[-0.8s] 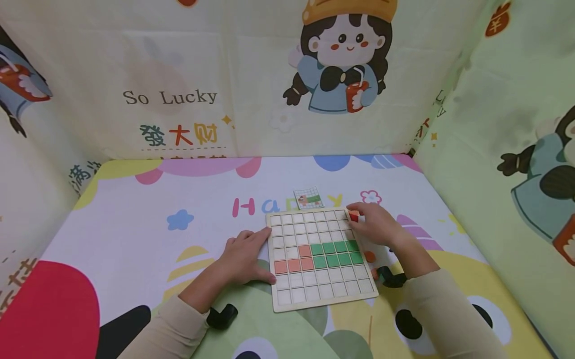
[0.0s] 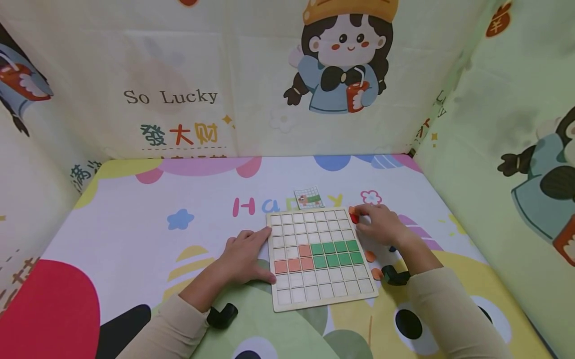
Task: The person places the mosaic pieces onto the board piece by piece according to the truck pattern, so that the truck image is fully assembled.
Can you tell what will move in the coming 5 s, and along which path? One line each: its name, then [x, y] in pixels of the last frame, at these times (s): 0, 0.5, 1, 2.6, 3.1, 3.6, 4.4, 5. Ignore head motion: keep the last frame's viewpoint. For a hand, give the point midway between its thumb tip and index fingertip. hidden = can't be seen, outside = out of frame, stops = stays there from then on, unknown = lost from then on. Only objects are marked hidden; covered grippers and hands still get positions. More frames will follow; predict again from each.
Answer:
right hand: [356, 219] [357, 219] [357, 211] [357, 208] [356, 208] [353, 207] [351, 210] [358, 213]

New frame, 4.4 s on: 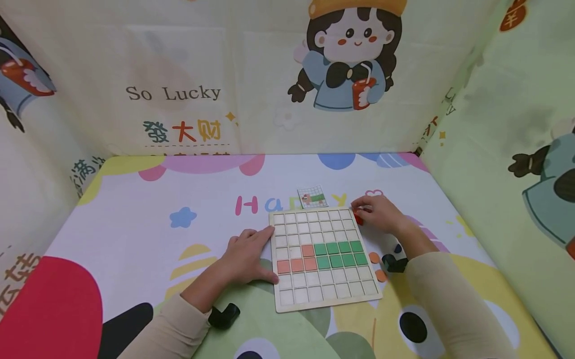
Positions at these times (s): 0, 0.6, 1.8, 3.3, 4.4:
orange square tile: [358, 211] [365, 210] [358, 208] [308, 236] [305, 240]
right hand: [356, 210] [363, 213] [357, 206] [303, 238] [304, 234]

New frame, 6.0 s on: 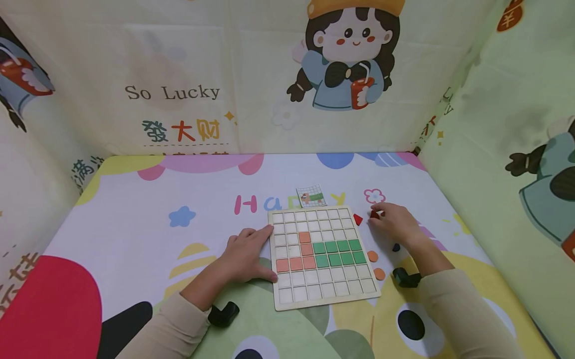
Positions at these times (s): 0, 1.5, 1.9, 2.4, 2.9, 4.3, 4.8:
red quarter-circle tile: [375, 214] [369, 217] [367, 216] [360, 213] [338, 220] [292, 238] [292, 238]
right hand: [372, 215] [372, 216] [371, 216] [363, 213] [339, 220] [289, 239] [290, 240]

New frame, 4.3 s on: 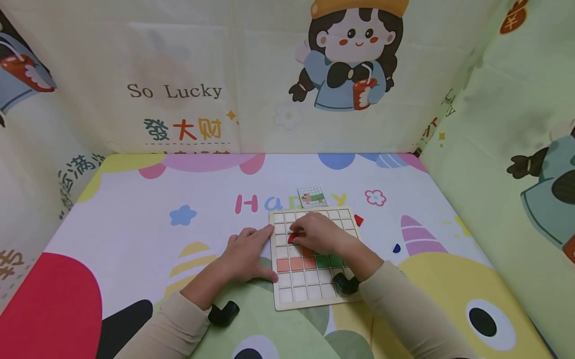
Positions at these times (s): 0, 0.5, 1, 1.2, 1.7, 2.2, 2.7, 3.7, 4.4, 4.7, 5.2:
red quarter-circle tile: [358, 220] [358, 220] [358, 220] [358, 220] [358, 220] [358, 220] [359, 220] [361, 219] [361, 218] [355, 219] [337, 221]
right hand: [290, 239] [290, 240] [291, 240] [293, 237] [329, 220] [354, 219] [359, 219] [359, 221] [361, 219] [354, 219] [336, 221]

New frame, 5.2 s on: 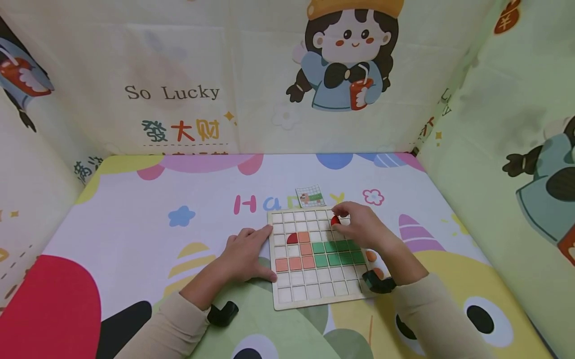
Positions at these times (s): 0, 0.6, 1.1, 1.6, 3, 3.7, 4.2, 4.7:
red quarter-circle tile: [335, 220] [304, 235] [292, 242] [285, 248] [281, 253] stops
right hand: [334, 220] [302, 235] [287, 244] [278, 250] [279, 255] [280, 251] [308, 237] [346, 238]

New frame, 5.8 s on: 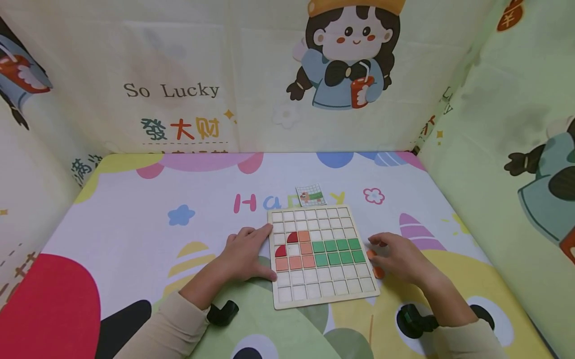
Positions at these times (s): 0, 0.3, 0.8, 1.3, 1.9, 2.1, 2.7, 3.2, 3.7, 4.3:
dark blue quarter-circle tile: [396, 247] [396, 247] [396, 247] [396, 247] [395, 247] [395, 247] [387, 246] [381, 248] [382, 247] [367, 240]
right hand: [371, 253] [371, 254] [371, 256] [378, 252] [397, 249] [398, 249] [390, 249] [384, 249] [383, 250] [367, 243]

